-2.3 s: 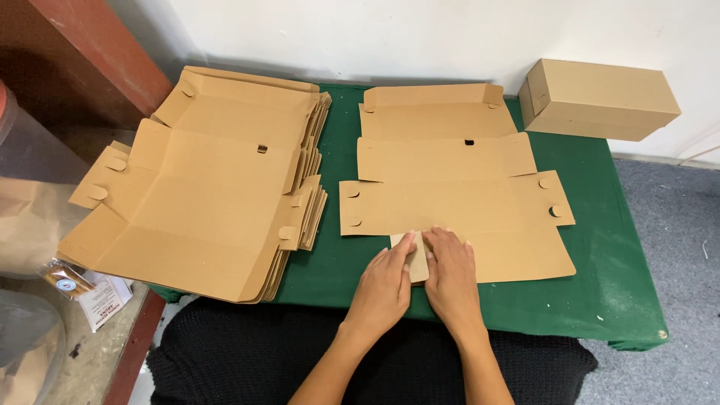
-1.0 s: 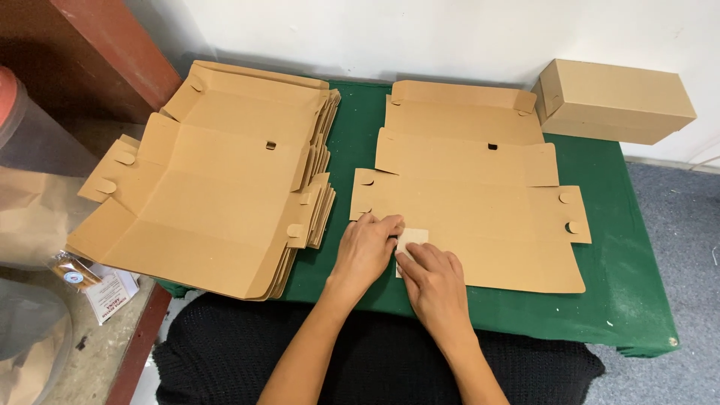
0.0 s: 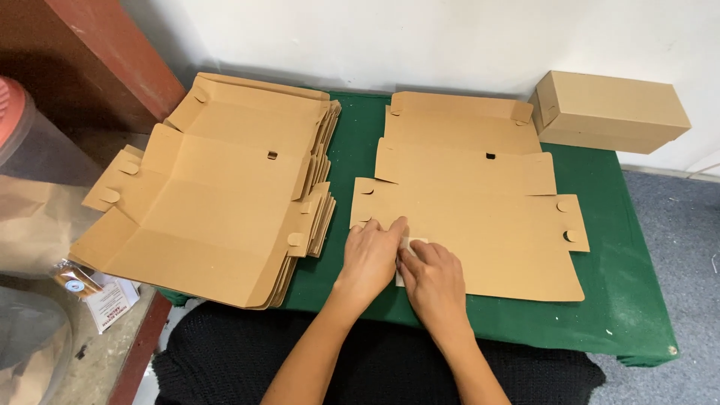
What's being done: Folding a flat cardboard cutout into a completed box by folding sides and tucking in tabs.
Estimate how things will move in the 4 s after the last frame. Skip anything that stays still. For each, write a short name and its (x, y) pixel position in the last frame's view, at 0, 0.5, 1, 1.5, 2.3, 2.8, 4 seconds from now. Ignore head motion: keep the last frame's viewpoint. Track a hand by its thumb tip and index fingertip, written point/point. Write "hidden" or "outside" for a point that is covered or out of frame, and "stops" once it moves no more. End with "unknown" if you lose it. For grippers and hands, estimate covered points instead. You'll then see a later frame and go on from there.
left hand: (389, 251)/(404, 227) (387, 263)/(394, 240) (406, 247)/(403, 208) (418, 237)/(420, 217) (429, 181)/(421, 158) (418, 196)/(417, 174) (420, 225)/(408, 201)
right hand: (401, 263)/(399, 253) (402, 258)/(400, 247) (408, 262)/(406, 248) (408, 268)/(417, 233) (405, 260)/(408, 235) stops

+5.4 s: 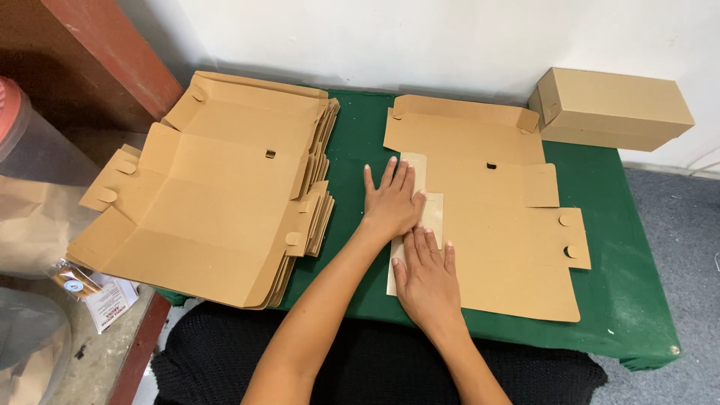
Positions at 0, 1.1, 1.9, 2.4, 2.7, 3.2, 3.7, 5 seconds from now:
flat brown cardboard box cutout: (472, 204) (471, 209) (472, 207) (470, 207) (471, 208) (470, 215) (469, 229) (469, 230)
left hand: (423, 192)/(411, 170) (398, 207)/(407, 189) (403, 157)/(399, 128) (408, 144)/(412, 124) (411, 143)/(408, 118) (407, 154)/(406, 127) (399, 162)/(404, 139) (409, 146)/(402, 130)
right hand: (393, 260)/(407, 232) (398, 248)/(406, 214) (393, 220)/(406, 191) (392, 223)/(403, 196) (392, 223)/(402, 196) (395, 225)/(404, 200) (386, 210)/(402, 185) (385, 209)/(401, 183)

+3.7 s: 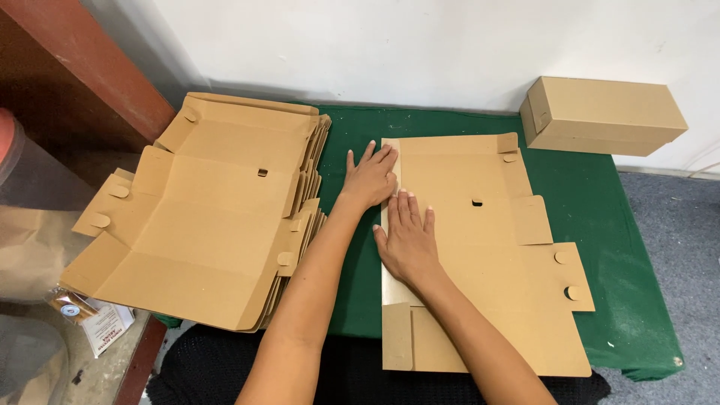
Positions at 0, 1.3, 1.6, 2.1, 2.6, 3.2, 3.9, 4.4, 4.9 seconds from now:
flat brown cardboard box cutout: (461, 243) (461, 244) (460, 243) (460, 245) (458, 242) (437, 198) (435, 195) (439, 198) (438, 199)
left hand: (389, 176)/(395, 153) (399, 161)/(392, 144) (401, 180)/(394, 165) (393, 216)/(387, 196) (407, 221)/(395, 199) (387, 190)/(379, 171) (414, 230)/(393, 198) (414, 233)/(396, 197) (473, 265)/(444, 216)
right hand: (376, 226)/(392, 200) (375, 226)/(391, 198) (376, 228)/(390, 198) (393, 227)/(391, 197) (415, 208)/(413, 177) (423, 250)/(435, 227) (505, 258)/(522, 242) (490, 277)/(489, 264) (481, 292)/(478, 276)

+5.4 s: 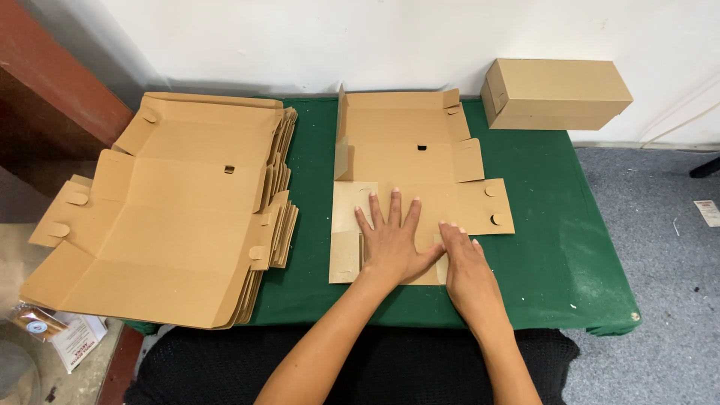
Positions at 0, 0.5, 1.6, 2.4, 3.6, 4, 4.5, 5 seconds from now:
flat brown cardboard box cutout: (408, 182) (409, 183) (403, 185) (402, 186) (403, 189) (405, 193) (404, 200) (406, 200)
left hand: (446, 241)/(416, 200) (446, 250)/(416, 204) (427, 234)/(423, 213) (432, 223)/(440, 196) (442, 228)/(442, 201) (443, 233)/(443, 204) (444, 239)/(444, 203) (445, 200)/(441, 173)
right hand: (457, 255)/(441, 228) (459, 268)/(509, 212) (444, 258)/(446, 216) (445, 251)/(445, 221) (452, 220)/(451, 196) (454, 213)/(480, 189) (453, 213)/(452, 198) (455, 207)/(453, 191)

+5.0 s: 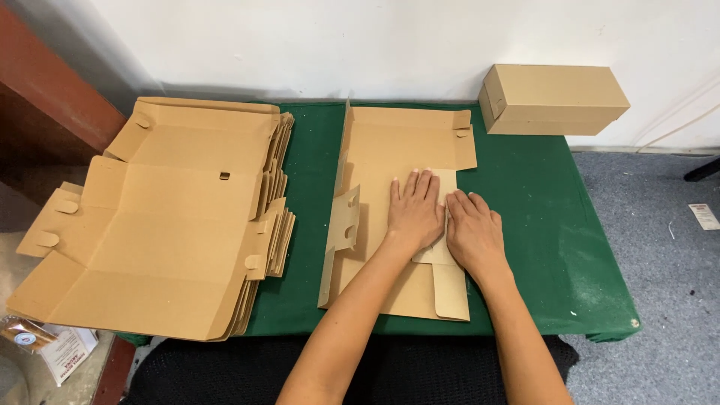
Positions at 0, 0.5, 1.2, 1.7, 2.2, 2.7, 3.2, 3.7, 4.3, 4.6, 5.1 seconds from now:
flat brown cardboard box cutout: (402, 207) (402, 211) (402, 214) (402, 216) (400, 220) (401, 225) (399, 228) stops
left hand: (442, 207)/(437, 179) (443, 210)/(436, 184) (443, 213)/(435, 185) (444, 215)/(435, 187) (443, 223)/(436, 191) (446, 200)/(437, 182) (440, 191)/(441, 172) (435, 193)/(439, 171) stops
right hand: (451, 214)/(449, 198) (447, 210)/(447, 189) (449, 209)/(448, 189) (452, 193)/(454, 172) (449, 197)/(452, 156) (449, 195)/(446, 165) (447, 187)/(444, 168) (445, 166)/(447, 144) (448, 156)/(447, 131) (448, 155)/(443, 132) (451, 173)/(450, 145)

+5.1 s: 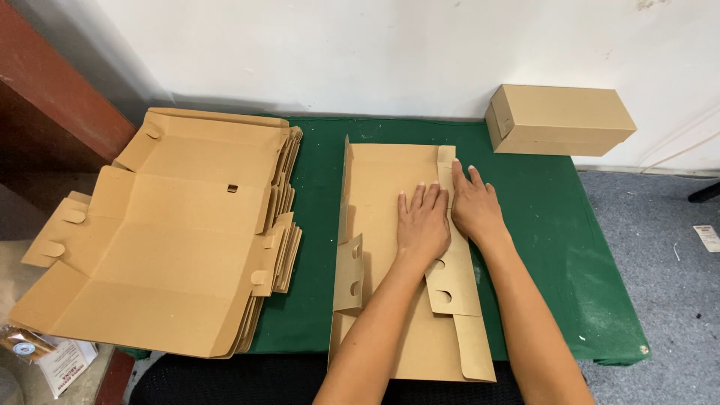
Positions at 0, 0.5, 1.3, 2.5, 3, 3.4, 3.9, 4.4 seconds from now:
flat brown cardboard box cutout: (406, 250) (405, 250) (406, 251) (407, 210) (406, 211) (407, 210) (404, 209) (410, 201)
left hand: (443, 216)/(445, 193) (442, 215)/(445, 192) (442, 214)/(445, 193) (329, 255)/(356, 250) (338, 272)/(373, 248) (331, 269)/(353, 243) (325, 291)/(331, 224) (345, 259)/(346, 235)
right hand: (458, 192)/(457, 163) (457, 181)/(454, 154) (463, 256)/(460, 231) (469, 235)/(469, 206) (485, 264)/(456, 249) (486, 255)/(477, 231) (487, 294)/(490, 234) (488, 255)/(495, 248)

